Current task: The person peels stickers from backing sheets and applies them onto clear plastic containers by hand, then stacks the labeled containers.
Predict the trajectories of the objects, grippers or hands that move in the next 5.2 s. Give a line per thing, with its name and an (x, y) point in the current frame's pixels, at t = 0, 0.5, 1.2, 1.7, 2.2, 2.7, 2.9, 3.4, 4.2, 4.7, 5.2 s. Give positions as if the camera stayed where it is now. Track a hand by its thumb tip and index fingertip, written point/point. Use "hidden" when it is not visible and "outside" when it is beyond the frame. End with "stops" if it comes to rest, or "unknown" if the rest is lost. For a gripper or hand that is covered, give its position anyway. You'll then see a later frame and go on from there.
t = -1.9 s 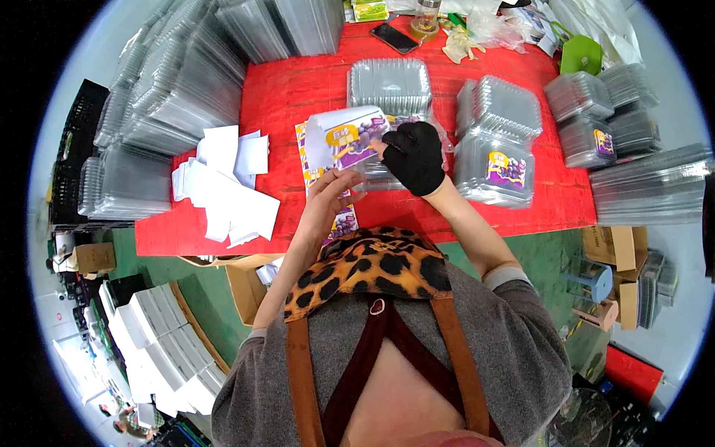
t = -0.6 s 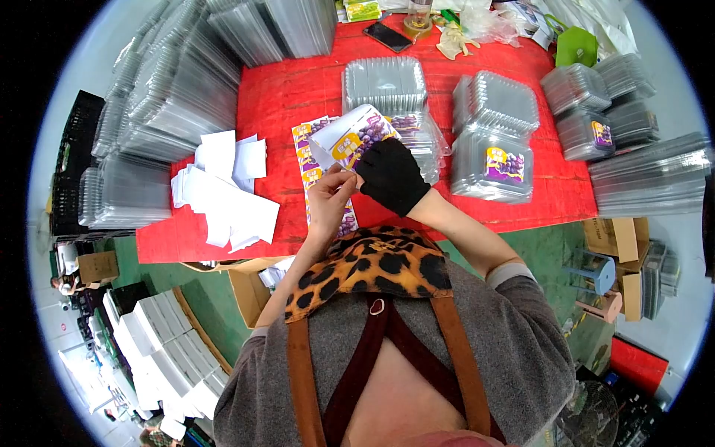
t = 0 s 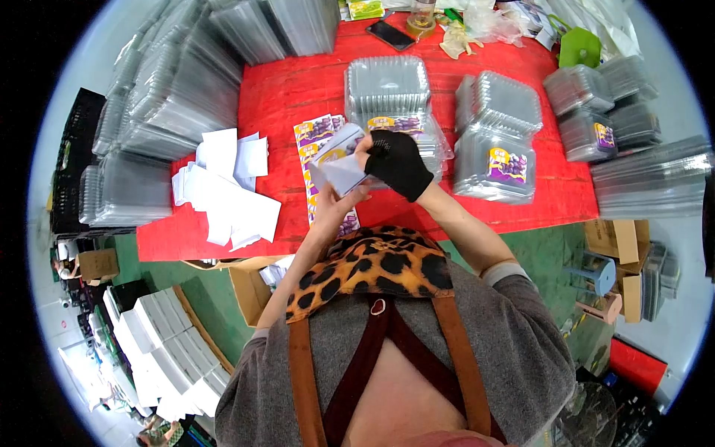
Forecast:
white sticker backing sheet: (338, 163) (319, 150) (344, 147) (320, 140) (316, 141) (322, 139) (322, 140) (317, 146) (312, 152) (301, 161) (231, 189)
purple grape sticker: (338, 150) (341, 153) (366, 174) (383, 188) (392, 146) (392, 152) (394, 156) (392, 156) hidden hidden hidden
left hand: (360, 187)/(359, 174) (339, 171)/(361, 175) (344, 170)/(359, 175) (317, 145)/(339, 128) (316, 143)/(338, 124) (316, 145)/(338, 124) (317, 146)/(339, 126) (320, 153)/(343, 136) (321, 157)/(346, 141) (272, 167)/(283, 157) (271, 145)/(253, 139)
right hand: (361, 155)/(361, 153) (353, 171)/(351, 158) (369, 146)/(370, 141) (404, 204)/(395, 196) (404, 157)/(402, 143) (399, 161)/(398, 148) (400, 171)/(395, 158) (411, 161)/(421, 152) (445, 166)/(447, 159) (466, 136)/(438, 137) (452, 136)/(427, 136)

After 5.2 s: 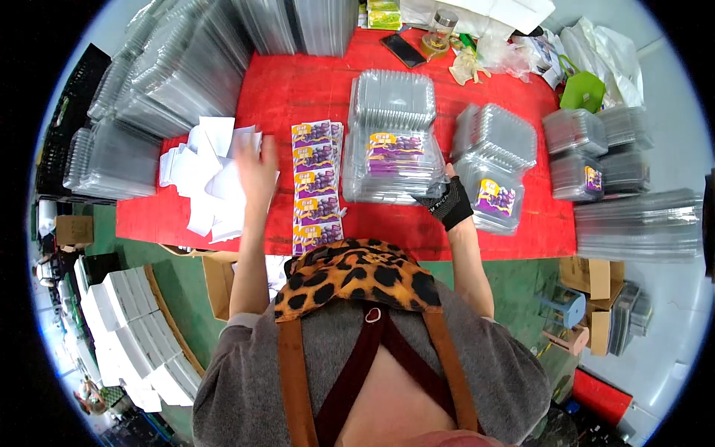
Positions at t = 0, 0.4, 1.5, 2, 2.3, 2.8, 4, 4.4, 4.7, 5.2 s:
nested clear plastic clamshell containers: (392, 133) (392, 135) (503, 160) (499, 165) stops
grape sticker sheet: (315, 183) (315, 183) (317, 177) (327, 159) (381, 213) (362, 241) (335, 177) (355, 180) (356, 177) (361, 171)
purple grape sticker: (312, 133) (312, 133) (310, 127) (325, 121) (385, 158) (395, 207) (392, 164) (393, 164) (395, 152) (403, 145)
purple grape sticker: (313, 156) (313, 156) (312, 153) (328, 161) (373, 201) hidden (327, 157) (342, 157) (345, 152) (355, 141)
purple grape sticker: (315, 183) (315, 183) (316, 180) (322, 192) (362, 231) hidden (338, 181) (350, 186) (349, 177) (356, 171)
purple grape sticker: (316, 209) (316, 209) (318, 206) hidden hidden hidden (347, 210) (357, 216) (353, 209) (354, 203)
left hand: (270, 143)/(253, 133) (376, 198)/(385, 177) (304, 154)/(292, 158) (314, 156)/(323, 156) (365, 195)/(370, 195) (348, 220)/(354, 213) (331, 179)/(336, 176) (347, 184)/(350, 182) (343, 179)/(346, 181) (348, 169)/(354, 169)
right hand: (449, 162)/(424, 158) (450, 158)/(419, 157) (527, 209)/(526, 193) (522, 205)/(533, 202) (410, 196)/(417, 170) (404, 203)/(400, 195) (403, 182)/(416, 159) (424, 182)/(435, 170) (453, 171)/(449, 160) (421, 173)/(428, 153)

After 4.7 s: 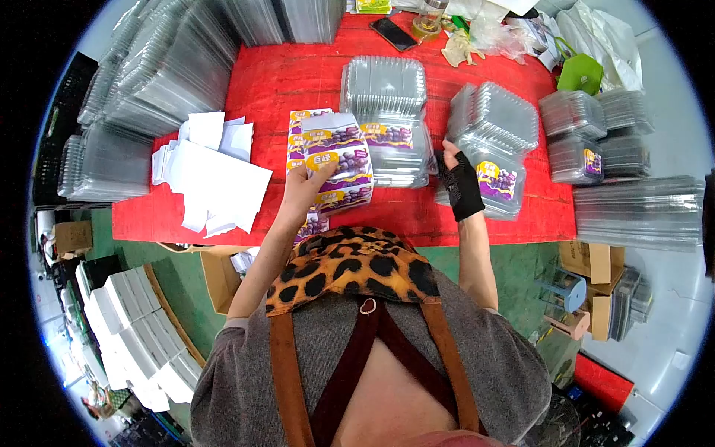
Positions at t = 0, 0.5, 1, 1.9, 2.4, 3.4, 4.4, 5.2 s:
grape sticker sheet: (337, 163) (345, 156) (349, 168) (320, 120) (314, 162) (340, 184) (357, 158) (350, 161)
purple grape sticker: (333, 139) (343, 126) (342, 141) (389, 153) (380, 149) (385, 143) hidden hidden
purple grape sticker: (337, 163) (344, 157) (351, 169) hidden hidden (329, 159) (347, 139) (349, 142)
purple grape sticker: (343, 197) (344, 189) (353, 199) hidden hidden (341, 191) (361, 186) (355, 167)
purple grape sticker: hidden hidden hidden hidden (303, 197) (354, 224) hidden (352, 197)
left hand: (332, 166)/(336, 167) (336, 155)/(343, 155) (344, 161)/(350, 157) (309, 118)/(335, 113) (315, 127)/(334, 129) (314, 155)/(326, 156) (344, 156)/(348, 148) (339, 165)/(346, 155)
right hand: (446, 154)/(442, 143) (412, 156)/(419, 135) (354, 156)/(354, 143) (403, 169)/(398, 159) (377, 174)/(374, 161) (437, 167)/(439, 152) (361, 153)/(357, 142) (368, 143)/(373, 136)

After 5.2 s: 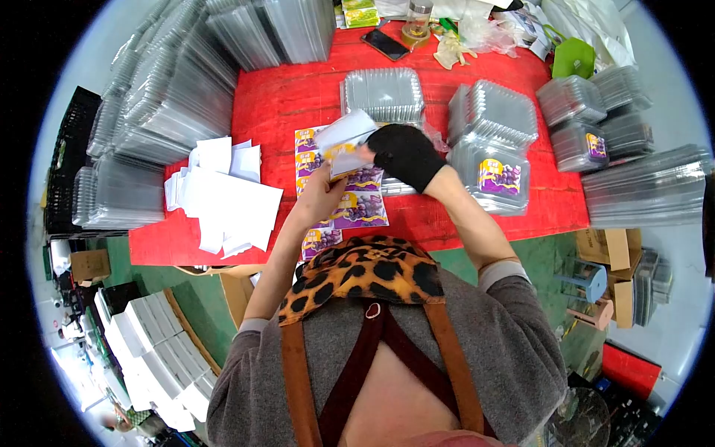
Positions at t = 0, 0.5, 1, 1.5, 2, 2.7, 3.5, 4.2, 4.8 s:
grape sticker sheet: (354, 173) (317, 140) (321, 140) (321, 146) (319, 158) (312, 197) (297, 160) (333, 165) (341, 169)
purple grape sticker: hidden hidden hidden (385, 133) (380, 137) (377, 143) (371, 162) (516, 167) (499, 177)
purple grape sticker: (349, 154) (391, 182) (385, 157) (386, 161) (386, 161) hidden hidden hidden hidden
purple grape sticker: (360, 179) hidden hidden hidden hidden (303, 182) (281, 150) (326, 151) (356, 189)
purple grape sticker: (360, 208) hidden hidden hidden hidden (320, 220) (316, 172) (346, 186) (327, 194)
nested clear plastic clamshell containers: (384, 121) (389, 123) (389, 123) (386, 127) (383, 130) (380, 131) (374, 119) (502, 141) (494, 145)
left hand: (345, 178)/(350, 167) (312, 142)/(343, 134) (314, 144)/(342, 134) (315, 155)/(340, 144) (308, 168)/(337, 156) (296, 191)/(302, 185) (291, 176)/(293, 163) (327, 188)/(334, 181) (359, 214)/(357, 214)
right hand: (368, 154)/(372, 147) (409, 193)/(401, 181) (391, 171)/(384, 160) (411, 174)/(422, 166) (425, 183)/(429, 175) (444, 139)/(411, 144) (402, 175)/(412, 143) (547, 178)/(539, 178) (375, 212)/(369, 192)

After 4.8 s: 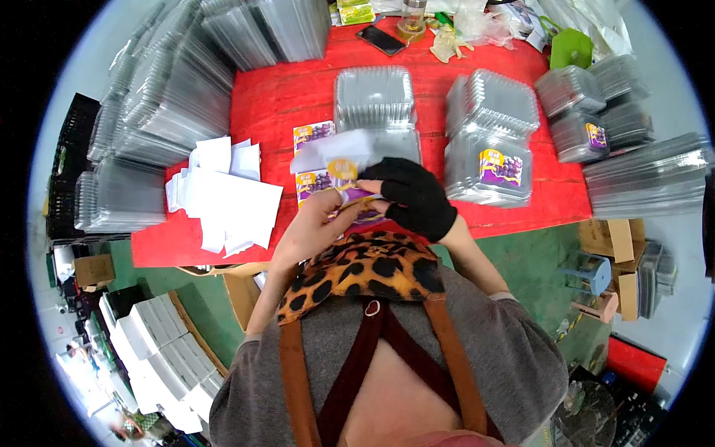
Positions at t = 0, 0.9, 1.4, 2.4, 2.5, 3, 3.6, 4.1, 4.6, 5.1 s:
grape sticker sheet: (338, 162) (299, 189) (313, 173) (314, 176) (311, 179) (305, 185) (298, 197) (237, 162) (223, 178) (223, 178)
purple grape sticker: (353, 181) (368, 145) (375, 151) (373, 152) (373, 152) (373, 152) (373, 152) (373, 152) (373, 152) (376, 137)
purple grape sticker: (326, 189) (304, 201) (317, 182) (333, 178) (333, 176) (327, 183) (326, 191) (414, 138) (429, 152) (436, 162)
left hand: (357, 206)/(355, 206) (292, 196)/(297, 190) (300, 183)/(307, 190) (328, 195)/(333, 198) (333, 198)/(336, 198) (341, 204)/(339, 198) (335, 195)/(341, 210) (219, 185)/(222, 195) (349, 176)/(336, 167) (335, 159)/(333, 158)
right hand: (373, 204)/(367, 183) (376, 159)/(372, 154) (358, 184)/(354, 165) (352, 193)/(347, 183) (347, 199)/(342, 189) (350, 198)/(350, 191) (345, 192)/(346, 185) (427, 151)/(427, 146) (438, 159)/(432, 159) (436, 173)/(436, 161)

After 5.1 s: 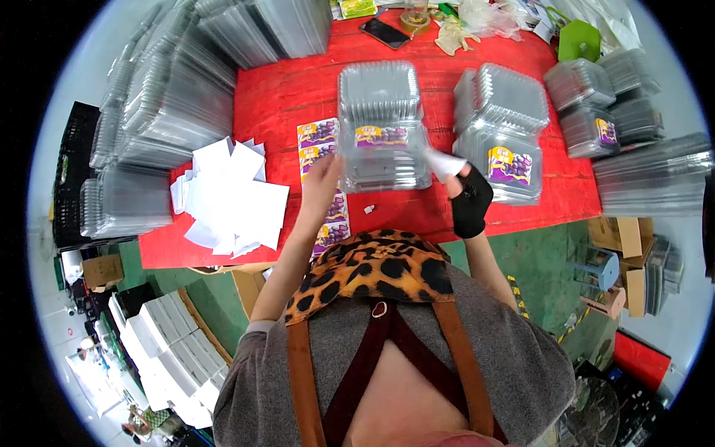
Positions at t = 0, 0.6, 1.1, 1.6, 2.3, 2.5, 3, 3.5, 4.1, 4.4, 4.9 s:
purple grape sticker: (381, 136) hidden hidden (381, 135) (381, 135) (381, 131) (380, 151) (417, 150) (516, 163) (507, 167) (507, 167)
purple grape sticker: (444, 163) (376, 149) (378, 154) (382, 158) (381, 149) (381, 143) hidden hidden hidden hidden hidden
nested clear plastic clamshell containers: (381, 123) (380, 122) (380, 122) (380, 124) (380, 126) (381, 125) (379, 125) (410, 98) (505, 128) (501, 133) (501, 133)
grape sticker sheet: (313, 179) (313, 179) (313, 179) (313, 179) (313, 179) (313, 179) (322, 181) (316, 181) (274, 174) (338, 194) (329, 212)
purple grape sticker: (317, 132) (317, 132) (317, 132) (317, 132) (317, 132) (317, 132) (321, 131) (295, 134) (266, 132) (355, 144) (395, 157)
left hand: (339, 159)/(337, 158) (322, 126)/(338, 132) (332, 133)/(339, 138) (333, 162)/(340, 161) (332, 162)/(340, 162) (327, 156)/(336, 158) (318, 157)/(298, 156) (300, 157)/(293, 163) (262, 168)/(271, 163) (341, 187)/(351, 181) (324, 209)/(334, 197)
right hand: (444, 175)/(443, 162) (385, 166)/(379, 155) (378, 176)/(380, 159) (420, 178)/(433, 168) (443, 163)/(434, 160) (455, 141)/(429, 146) (414, 160)/(418, 138) (456, 164)/(470, 130) (548, 172)/(551, 168) (433, 172)/(437, 144) (413, 163)/(410, 155)

